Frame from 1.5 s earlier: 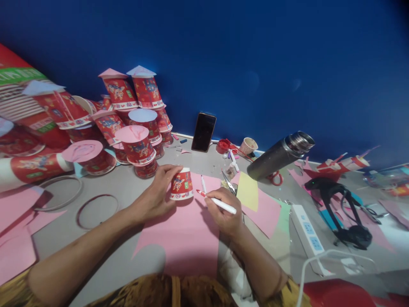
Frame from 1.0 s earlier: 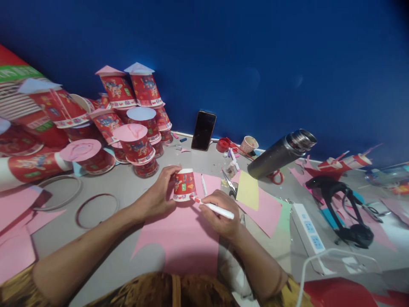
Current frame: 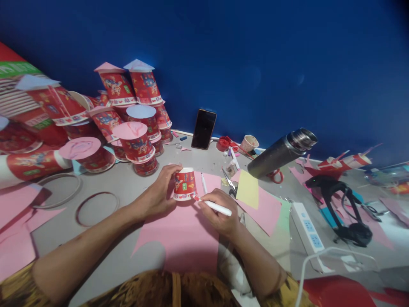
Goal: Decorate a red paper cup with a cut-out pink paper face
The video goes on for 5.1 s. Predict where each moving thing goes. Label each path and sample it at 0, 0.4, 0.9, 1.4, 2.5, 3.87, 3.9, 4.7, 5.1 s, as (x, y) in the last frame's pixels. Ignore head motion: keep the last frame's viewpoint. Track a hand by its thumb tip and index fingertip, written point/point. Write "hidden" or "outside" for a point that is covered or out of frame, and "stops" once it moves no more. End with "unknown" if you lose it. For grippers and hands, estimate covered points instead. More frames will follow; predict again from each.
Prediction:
white marker with red tip: (213, 206) (214, 207) (214, 207) (214, 206) (214, 206) (220, 186) (220, 186) (218, 177) (213, 185)
right hand: (201, 202)/(200, 205) (199, 203)/(198, 206) (201, 202)/(199, 206) (200, 202)/(199, 206) (201, 202)/(200, 205) (214, 185)/(211, 183) (214, 185)/(211, 183) (213, 181)/(210, 172) (208, 188)/(203, 179)

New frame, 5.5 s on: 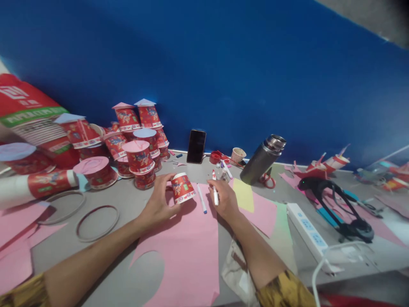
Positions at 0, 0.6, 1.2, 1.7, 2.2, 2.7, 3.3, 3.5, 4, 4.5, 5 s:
white marker with red tip: (215, 188) (213, 193) (218, 189) (224, 176) (205, 197) (205, 195) (206, 194) (210, 193) stops
left hand: (183, 201)/(178, 175) (183, 199)/(177, 176) (187, 207)/(181, 178) (188, 204)/(182, 177) (182, 204)/(183, 177) (178, 203)/(180, 177) (179, 202)/(178, 177) (179, 201)/(178, 177) (179, 201)/(180, 177) (177, 206)/(184, 180) (177, 205)/(185, 181)
right hand: (212, 189)/(207, 183) (210, 190)/(206, 184) (214, 188)/(213, 188) (216, 177)/(216, 179) (196, 194)/(193, 196) (199, 193)/(196, 198) (199, 192)/(197, 196) (203, 190)/(201, 195) (203, 189)/(200, 194) (200, 189)/(197, 191) (203, 189)/(201, 192)

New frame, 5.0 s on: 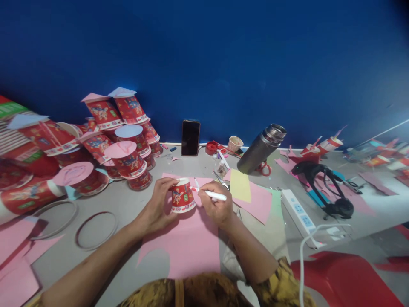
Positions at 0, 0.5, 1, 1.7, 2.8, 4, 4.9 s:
red patterned paper cup: (183, 195) (183, 194) (180, 193) (179, 193) (174, 188) (179, 191) (181, 193)
white marker with red tip: (210, 194) (215, 189) (217, 188) (221, 184) (214, 186) (216, 193) (216, 191)
left hand: (175, 205)/(180, 183) (177, 206)/(177, 179) (178, 205)/(174, 178) (179, 211)/(174, 178) (177, 204)/(175, 179) (176, 206)/(172, 177) (178, 209)/(175, 179)
right hand: (200, 192)/(198, 195) (207, 186)/(205, 189) (210, 186)/(208, 186) (213, 182)/(211, 186) (203, 189)/(205, 183) (211, 193)/(201, 190) (206, 190)/(206, 194)

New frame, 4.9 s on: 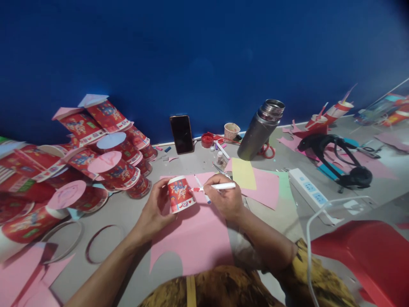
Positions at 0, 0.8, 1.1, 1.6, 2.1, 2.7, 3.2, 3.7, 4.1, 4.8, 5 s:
red patterned paper cup: (181, 194) (181, 194) (183, 196) (178, 192) (181, 194) (183, 197) (183, 205) (185, 204) (186, 203) (185, 198) (185, 198)
white marker with red tip: (215, 187) (217, 186) (211, 190) (216, 181) (199, 201) (213, 189) (206, 198) (208, 196) (210, 193) (213, 191) (210, 197)
left hand: (180, 210)/(172, 181) (182, 209)/(172, 182) (183, 212)/(173, 183) (183, 210)/(167, 181) (181, 212)/(172, 178) (181, 212)/(177, 181) (184, 214)/(183, 188) (184, 215)/(181, 188) (183, 217)/(181, 187) (183, 216)/(175, 185) (183, 215)/(175, 185)
right hand: (204, 188)/(204, 192) (207, 185)/(207, 191) (202, 190)/(203, 194) (205, 185)/(204, 180) (194, 202)/(188, 203) (202, 190)/(200, 190) (194, 199)/(193, 199) (198, 195)/(197, 200) (200, 193)/(200, 196) (204, 193)/(203, 196) (202, 196)/(202, 200)

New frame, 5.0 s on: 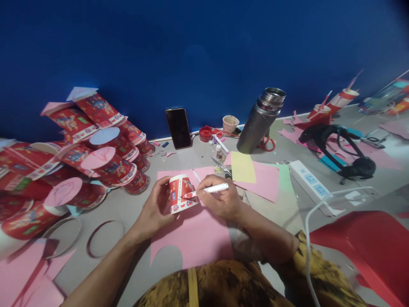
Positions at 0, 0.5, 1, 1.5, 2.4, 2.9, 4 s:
red patterned paper cup: (183, 193) (181, 192) (181, 192) (180, 191) (175, 189) (165, 192) (185, 188)
white marker with red tip: (206, 191) (212, 183) (213, 183) (212, 186) (214, 181) (209, 176) (204, 171)
left hand: (181, 210)/(172, 180) (181, 210)/(171, 179) (182, 209)/(171, 180) (181, 207)/(170, 179) (180, 209)/(169, 176) (153, 195)/(179, 186) (175, 210)/(170, 173)
right hand: (199, 190)/(198, 194) (205, 184)/(204, 188) (205, 184)/(207, 188) (203, 186)/(204, 191) (205, 181)/(206, 185) (195, 190)/(196, 174) (191, 212)/(195, 167)

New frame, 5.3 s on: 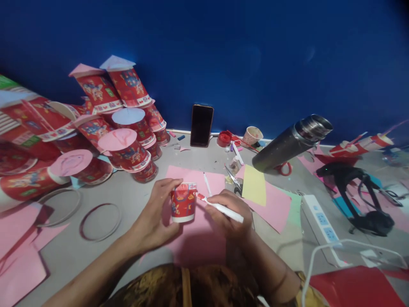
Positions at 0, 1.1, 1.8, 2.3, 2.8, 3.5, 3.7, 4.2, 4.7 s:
red patterned paper cup: (183, 202) (180, 207) (181, 203) (181, 204) (196, 195) (197, 229) (198, 232) (190, 214) (174, 191)
white marker with red tip: (220, 208) (212, 224) (228, 206) (208, 214) (230, 190) (223, 194) (221, 196) (231, 190) (232, 188)
left hand: (175, 219)/(183, 183) (176, 218)/(185, 187) (177, 218)/(180, 184) (182, 218)/(173, 182) (173, 213)/(169, 183) (181, 230)/(195, 204) (183, 247)/(208, 216) (183, 230)/(186, 193) (172, 207)/(160, 174)
right hand: (209, 207)/(205, 207) (202, 221)/(197, 227) (218, 207)/(213, 202) (199, 216)/(193, 213) (220, 195)/(220, 187) (213, 202)/(214, 194) (211, 204)/(210, 196) (223, 189)/(217, 185) (234, 181)/(226, 184)

